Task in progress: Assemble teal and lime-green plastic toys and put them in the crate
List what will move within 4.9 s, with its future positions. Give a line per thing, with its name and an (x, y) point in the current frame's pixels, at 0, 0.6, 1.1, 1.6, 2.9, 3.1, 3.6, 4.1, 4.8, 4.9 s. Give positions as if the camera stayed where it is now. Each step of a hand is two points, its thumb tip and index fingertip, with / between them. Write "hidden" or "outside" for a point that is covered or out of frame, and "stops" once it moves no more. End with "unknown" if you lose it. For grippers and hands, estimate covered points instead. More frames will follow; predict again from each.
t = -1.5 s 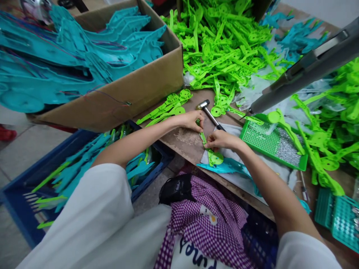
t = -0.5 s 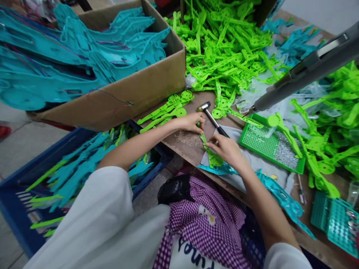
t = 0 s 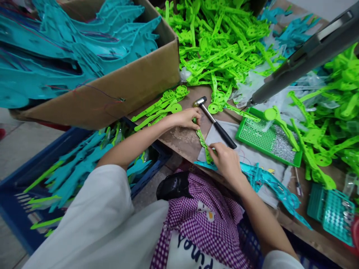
thin dark bowstring: (204, 143) (203, 140) (203, 140) (203, 140) (203, 142) (203, 142) (205, 144) (204, 144) (210, 150) (210, 150)
left hand: (199, 129)/(199, 126) (199, 130)/(199, 127) (198, 130)/(199, 127) (198, 130)/(198, 127) (199, 130)/(199, 127) (198, 130)/(199, 127) (204, 146)/(205, 142) (203, 145)/(204, 142) (206, 147)/(204, 143) (206, 147)/(203, 144)
right hand: (209, 149)/(209, 149) (207, 142)/(207, 144) (207, 143)/(209, 145) (206, 143)/(208, 145) (206, 142)/(208, 143) (205, 143)/(207, 143) (205, 144)/(209, 146) (208, 147)/(208, 148) (220, 160)/(212, 155) (222, 161)/(213, 155)

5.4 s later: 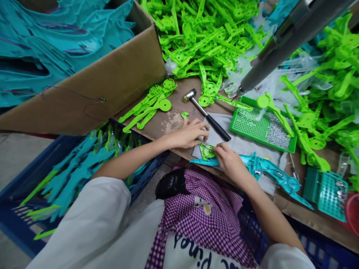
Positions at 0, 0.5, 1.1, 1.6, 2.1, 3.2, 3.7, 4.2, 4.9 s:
thin dark bowstring: (207, 146) (211, 150) (210, 149) (211, 151) (212, 150) (211, 149) (212, 149) (210, 155) (215, 151)
left hand: (200, 142)/(202, 143) (196, 143)/(208, 151) (199, 141)/(210, 148) (197, 143)/(205, 148) (199, 145)/(204, 149) (196, 143)/(205, 148) (196, 145)/(209, 151) stops
right hand: (216, 153)/(211, 152) (218, 155)/(213, 152) (213, 153)/(212, 152) (214, 150)/(215, 153) (215, 153)/(212, 150) (218, 154)/(212, 150) (219, 153)/(213, 152) (212, 158)/(211, 159) (220, 152)/(223, 154)

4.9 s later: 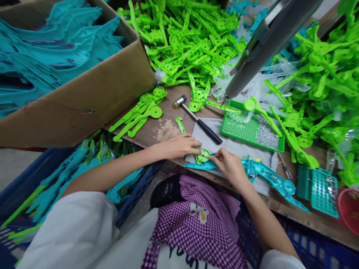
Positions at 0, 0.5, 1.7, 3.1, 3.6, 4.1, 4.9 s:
thin dark bowstring: (208, 155) (209, 155) (219, 160) (224, 160) (224, 160) (220, 159) hidden
left hand: (189, 150)/(200, 154) (189, 150)/(200, 154) (196, 151)/(215, 158) (197, 150)/(214, 158) (196, 149)/(215, 157) (197, 147)/(203, 136) (186, 138)/(188, 133)
right hand: (212, 156)/(215, 158) (213, 157)/(215, 159) (223, 163)/(222, 163) (235, 161)/(233, 162) (234, 161)/(234, 163) (242, 161)/(240, 155) (196, 151)/(190, 143)

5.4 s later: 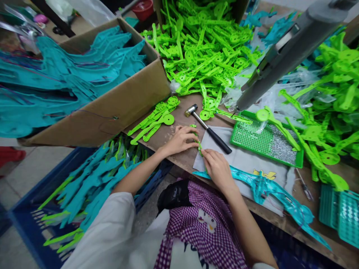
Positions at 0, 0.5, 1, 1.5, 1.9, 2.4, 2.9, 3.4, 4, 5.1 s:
left hand: (199, 146)/(197, 143) (197, 144)/(197, 141) (200, 151)/(200, 149) (201, 150)/(199, 148) (200, 150)/(198, 149) (200, 149)/(200, 150) (198, 150)/(198, 150) (198, 146)/(198, 144) (198, 149)/(198, 150) (198, 141)/(200, 137)

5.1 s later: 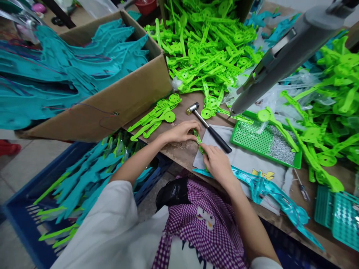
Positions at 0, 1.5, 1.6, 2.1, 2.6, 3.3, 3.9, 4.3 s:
lime-green toy limb base half: (200, 143) (203, 149) (203, 149) (203, 148) (202, 149) (204, 146) (204, 150) (203, 150)
lime-green toy arm with disc: (277, 124) (277, 124) (277, 124) (277, 123) (259, 117) (269, 104) stops
translucent plastic blade insert: (262, 128) (262, 128) (262, 128) (262, 128) (256, 126) (250, 151) (189, 137) (194, 139)
left hand: (199, 139)/(200, 135) (196, 135)/(201, 137) (195, 135)/(201, 137) (195, 128)/(199, 123) (196, 128)/(199, 123) (226, 176)/(234, 160) (199, 153)/(195, 146) (204, 151)/(196, 141)
right hand: (205, 155)/(200, 147) (227, 159)/(222, 144) (246, 156)/(240, 145) (268, 129)/(270, 120) (263, 125)/(257, 121) (284, 151)/(303, 155) (224, 162)/(219, 154) (216, 165)/(211, 156)

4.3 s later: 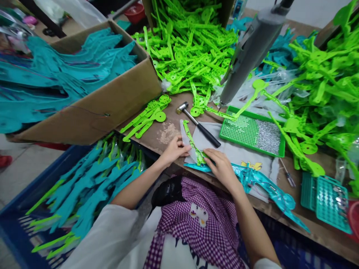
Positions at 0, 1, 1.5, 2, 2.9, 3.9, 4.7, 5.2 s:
lime-green toy limb cover half: hidden hidden hidden hidden (193, 125) (192, 146) stops
translucent plastic blade insert: (185, 137) (189, 143) (190, 140) (189, 146) hidden hidden hidden hidden
left hand: (193, 147)/(186, 139) (193, 143)/(188, 131) (194, 142)/(190, 133) (188, 129)/(189, 126) (194, 145)/(195, 132) (187, 133)/(190, 124) (190, 136)/(191, 129) (190, 137)/(192, 130)
right hand: (206, 160)/(201, 151) (205, 159)/(202, 151) (205, 159)/(202, 152) (206, 160)/(203, 151) (196, 146)/(195, 132) (201, 166)/(196, 153) (205, 167)/(195, 160) (206, 170)/(199, 159)

